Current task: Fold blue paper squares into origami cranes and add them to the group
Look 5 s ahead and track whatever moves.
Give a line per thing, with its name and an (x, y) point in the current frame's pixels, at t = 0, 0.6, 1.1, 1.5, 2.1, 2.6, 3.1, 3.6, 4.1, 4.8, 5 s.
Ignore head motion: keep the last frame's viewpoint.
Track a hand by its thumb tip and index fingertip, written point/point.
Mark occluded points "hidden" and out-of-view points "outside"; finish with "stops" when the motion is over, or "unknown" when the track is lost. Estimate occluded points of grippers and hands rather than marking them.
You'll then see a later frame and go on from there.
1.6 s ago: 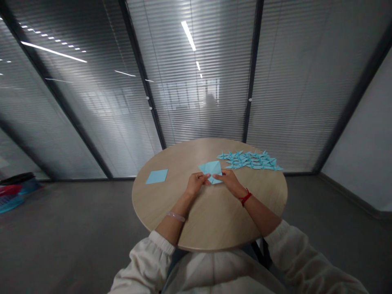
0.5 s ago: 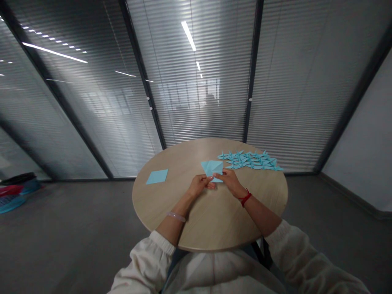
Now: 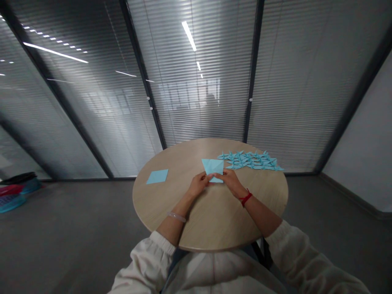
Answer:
partly folded blue origami paper: (214, 169) (212, 178) (210, 178) (208, 178) (206, 179) (210, 184) (211, 185) (210, 186) stops
left hand: (212, 175)/(212, 179) (209, 172)/(212, 175) (207, 170)/(209, 174) (201, 168)/(208, 171) (207, 171)/(208, 171) (211, 174)/(213, 174) (212, 175)/(212, 172) (213, 176)/(213, 172) (211, 172)/(212, 175) (207, 170)/(208, 175) (206, 170)/(207, 175)
right hand: (215, 174)/(213, 174) (216, 171)/(216, 173) (217, 175)/(210, 171) (214, 178)/(207, 175) (215, 179)/(207, 173) (210, 180)/(211, 184) (210, 182)/(212, 185) (210, 182)/(211, 186) (209, 183)/(213, 186) (208, 186)/(212, 189) (209, 186)/(211, 189)

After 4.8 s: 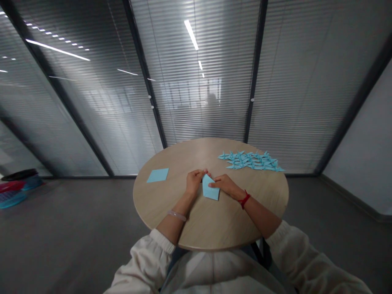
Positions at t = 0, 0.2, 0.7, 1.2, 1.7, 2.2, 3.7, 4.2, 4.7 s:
right hand: (209, 186)/(212, 189) (209, 186)/(211, 189) (209, 186)/(211, 189) (208, 186)/(213, 190) (209, 186)/(213, 189) (209, 184)/(213, 188) (211, 181)/(212, 185) (213, 177)/(212, 180) (212, 177)/(212, 179)

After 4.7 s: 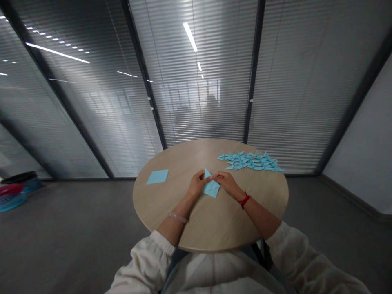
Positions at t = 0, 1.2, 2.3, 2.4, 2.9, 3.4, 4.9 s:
partly folded blue origami paper: (211, 186) (210, 185) (216, 181) (217, 181) (218, 182) (213, 172) (204, 171)
right hand: (212, 178)/(212, 180) (212, 179)/(213, 182) (218, 171)/(220, 177) (219, 171)/(220, 177) (219, 169)/(219, 170) (219, 173)/(219, 166) (211, 182)/(207, 181)

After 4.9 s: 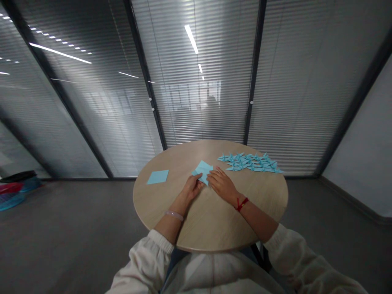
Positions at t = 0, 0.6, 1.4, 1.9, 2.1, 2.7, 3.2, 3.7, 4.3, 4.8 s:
partly folded blue origami paper: (204, 171) (205, 171) (209, 170) (210, 172) (210, 173) (213, 175) stops
right hand: (211, 183)/(206, 182) (210, 181)/(208, 181) (213, 178)/(215, 180) (213, 178)/(218, 167) (212, 179)/(215, 176) (212, 180)/(214, 183) stops

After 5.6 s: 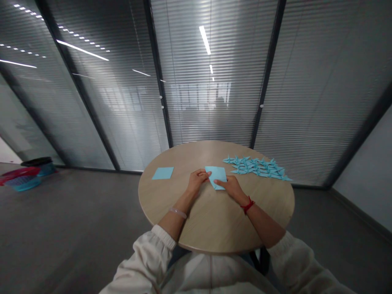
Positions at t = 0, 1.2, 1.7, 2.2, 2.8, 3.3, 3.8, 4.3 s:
left hand: (212, 173)/(210, 173) (205, 168)/(204, 175) (204, 167)/(204, 174) (211, 172)/(211, 176) (215, 175)/(210, 182) (217, 176)/(214, 187) (218, 178)/(215, 188) (220, 181)/(217, 190)

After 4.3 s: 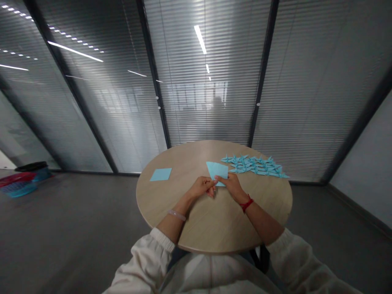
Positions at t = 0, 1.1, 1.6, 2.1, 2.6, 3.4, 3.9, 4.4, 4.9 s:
partly folded blue origami paper: (218, 171) (214, 177) (213, 179) (209, 180) (209, 180) (210, 183) stops
left hand: (218, 181)/(215, 190) (211, 173)/(211, 178) (210, 172)/(212, 178) (207, 171)/(209, 177) (206, 169)/(210, 173) (212, 173)/(210, 178) (212, 173)/(209, 178) (212, 173)/(208, 179) (214, 176)/(212, 175)
right hand: (217, 176)/(216, 179) (219, 173)/(219, 173) (219, 174)/(218, 171) (217, 179)/(211, 175) (216, 181)/(209, 177) (213, 180)/(213, 183) (212, 182)/(214, 184) (211, 183)/(214, 185) (210, 184)/(212, 188)

